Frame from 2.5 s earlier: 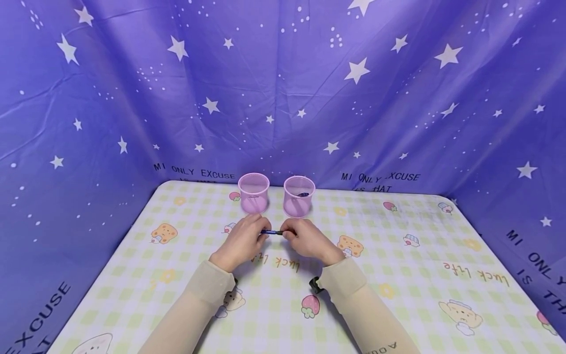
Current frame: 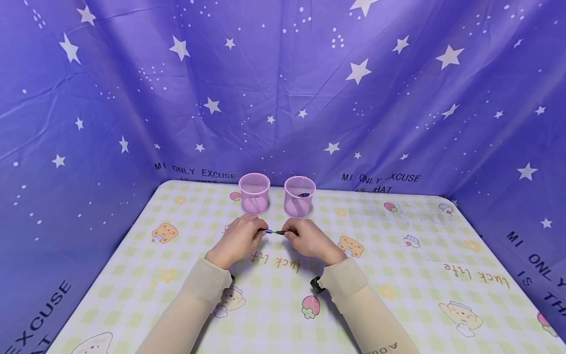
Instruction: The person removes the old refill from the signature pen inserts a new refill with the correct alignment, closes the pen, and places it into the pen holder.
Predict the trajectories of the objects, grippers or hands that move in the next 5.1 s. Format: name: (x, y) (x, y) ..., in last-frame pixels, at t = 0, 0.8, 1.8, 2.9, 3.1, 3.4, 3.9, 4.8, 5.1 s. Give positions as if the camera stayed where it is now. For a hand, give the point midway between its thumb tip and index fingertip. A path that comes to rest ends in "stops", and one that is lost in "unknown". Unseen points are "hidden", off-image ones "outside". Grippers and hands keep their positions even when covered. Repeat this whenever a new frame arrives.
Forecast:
blue pen barrel: (267, 231) (261, 229) (250, 227) (252, 240) (253, 243) stops
left hand: (272, 232) (265, 230) (254, 229) (254, 241) (253, 243) (254, 245) (255, 246) (256, 247) (259, 244)

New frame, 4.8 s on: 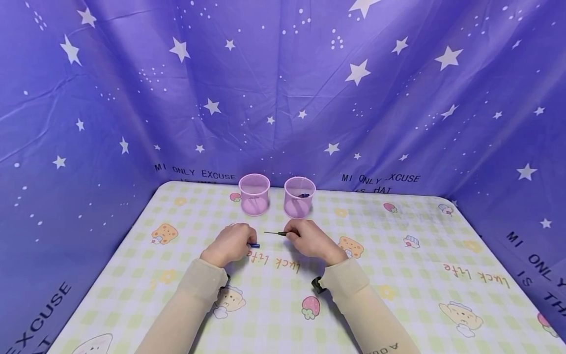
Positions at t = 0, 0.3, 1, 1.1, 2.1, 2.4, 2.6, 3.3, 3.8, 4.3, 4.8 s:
left hand: (256, 247) (259, 245) (265, 233) (266, 234) (268, 237) (268, 237) (269, 238) (271, 239) (272, 240) stops

